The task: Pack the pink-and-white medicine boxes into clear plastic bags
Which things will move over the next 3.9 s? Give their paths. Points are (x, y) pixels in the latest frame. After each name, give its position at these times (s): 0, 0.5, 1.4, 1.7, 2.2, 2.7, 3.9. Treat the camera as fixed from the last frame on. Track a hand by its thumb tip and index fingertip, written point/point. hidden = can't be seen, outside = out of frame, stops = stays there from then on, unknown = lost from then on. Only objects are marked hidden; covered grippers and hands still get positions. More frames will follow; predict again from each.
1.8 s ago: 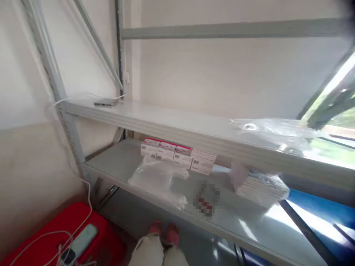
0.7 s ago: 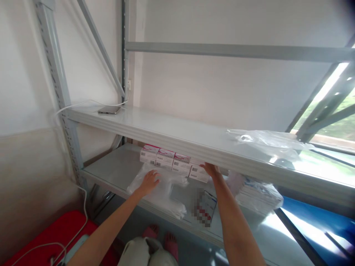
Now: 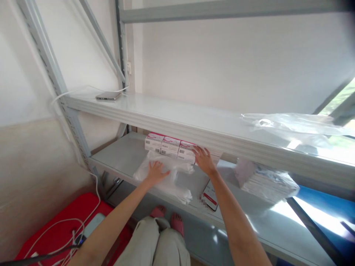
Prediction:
smartphone with lit screen: (211, 196) (213, 192) (228, 198) (257, 215) stops
clear plastic bag: hidden hidden (164, 169) (167, 170) (191, 171) (214, 185) (217, 206)
left hand: (169, 172)/(164, 168) (174, 172)/(166, 172) (169, 177)/(166, 177) (170, 174)/(168, 174) (180, 164)/(184, 165) (191, 169)/(192, 170) (195, 207)/(196, 202)
right hand: (198, 159)/(192, 150) (202, 176)/(216, 167) (219, 203)/(241, 195) (248, 219)/(278, 213) (218, 189)/(219, 183) (220, 193)/(220, 191) (212, 210)/(204, 190)

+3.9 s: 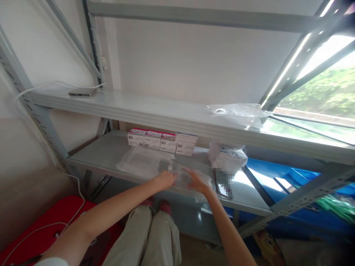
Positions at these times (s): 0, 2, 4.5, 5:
flat stack of clear plastic bags: (143, 163) (146, 158) (114, 155) (114, 155)
clear plastic bag: (191, 181) (196, 179) (170, 177) (171, 174)
left hand: (174, 184)/(175, 181) (155, 170)/(159, 162) unknown
right hand: (188, 185)/(182, 171) (199, 188)/(193, 174) (182, 195)/(171, 177) (181, 183)/(172, 169)

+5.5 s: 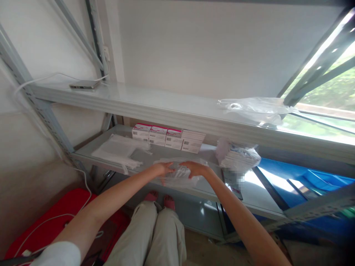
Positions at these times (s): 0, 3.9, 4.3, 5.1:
stack of blue-and-white medicine boxes: (193, 136) hidden (194, 140) (178, 164)

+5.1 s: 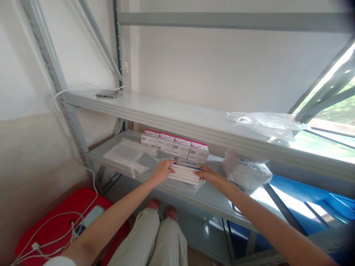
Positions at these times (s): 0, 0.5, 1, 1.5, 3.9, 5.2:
clear plastic bag: (189, 185) (189, 185) (180, 170) (181, 167) (177, 170) (176, 170)
left hand: (173, 171)/(177, 160) (168, 171)/(173, 162) (162, 155)/(166, 156) (158, 150)/(164, 153) (175, 157)/(180, 158) (175, 160)/(176, 162)
right hand: (193, 173)/(190, 167) (189, 176)/(189, 169) (196, 170)/(198, 171) (207, 164)/(199, 164) (183, 155)/(178, 160) (181, 161)/(180, 163)

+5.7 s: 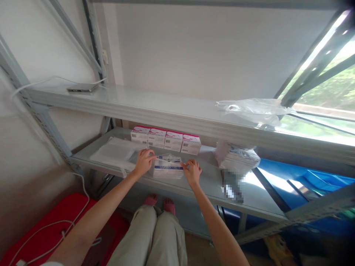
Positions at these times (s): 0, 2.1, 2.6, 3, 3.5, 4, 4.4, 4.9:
clear plastic bag: (168, 166) (242, 158) stops
stack of blue-and-white medicine boxes: (168, 168) (241, 159) stops
clear plastic bag: hidden hidden (122, 150) (121, 151) (121, 151) (135, 155) (169, 176) (173, 171)
left hand: (154, 158)/(157, 160) (191, 152)/(192, 144) (123, 159)/(121, 159) (122, 158)/(120, 159) (120, 155)/(116, 157) (142, 145)/(144, 146) (172, 165)/(175, 162) (164, 154)/(172, 155)

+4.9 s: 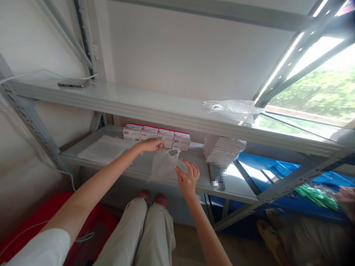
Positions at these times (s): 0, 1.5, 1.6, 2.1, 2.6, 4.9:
clear plastic bag: (165, 164) (176, 163) (178, 164) (170, 167) (173, 173) (169, 169)
left hand: (157, 149)/(164, 150) (156, 167)/(161, 173) (154, 167)/(155, 174) (161, 162)/(161, 161) (161, 173)/(163, 173) (161, 172)/(164, 163)
right hand: (179, 170)/(174, 168) (172, 168)/(166, 168) (168, 166)/(163, 164) unknown

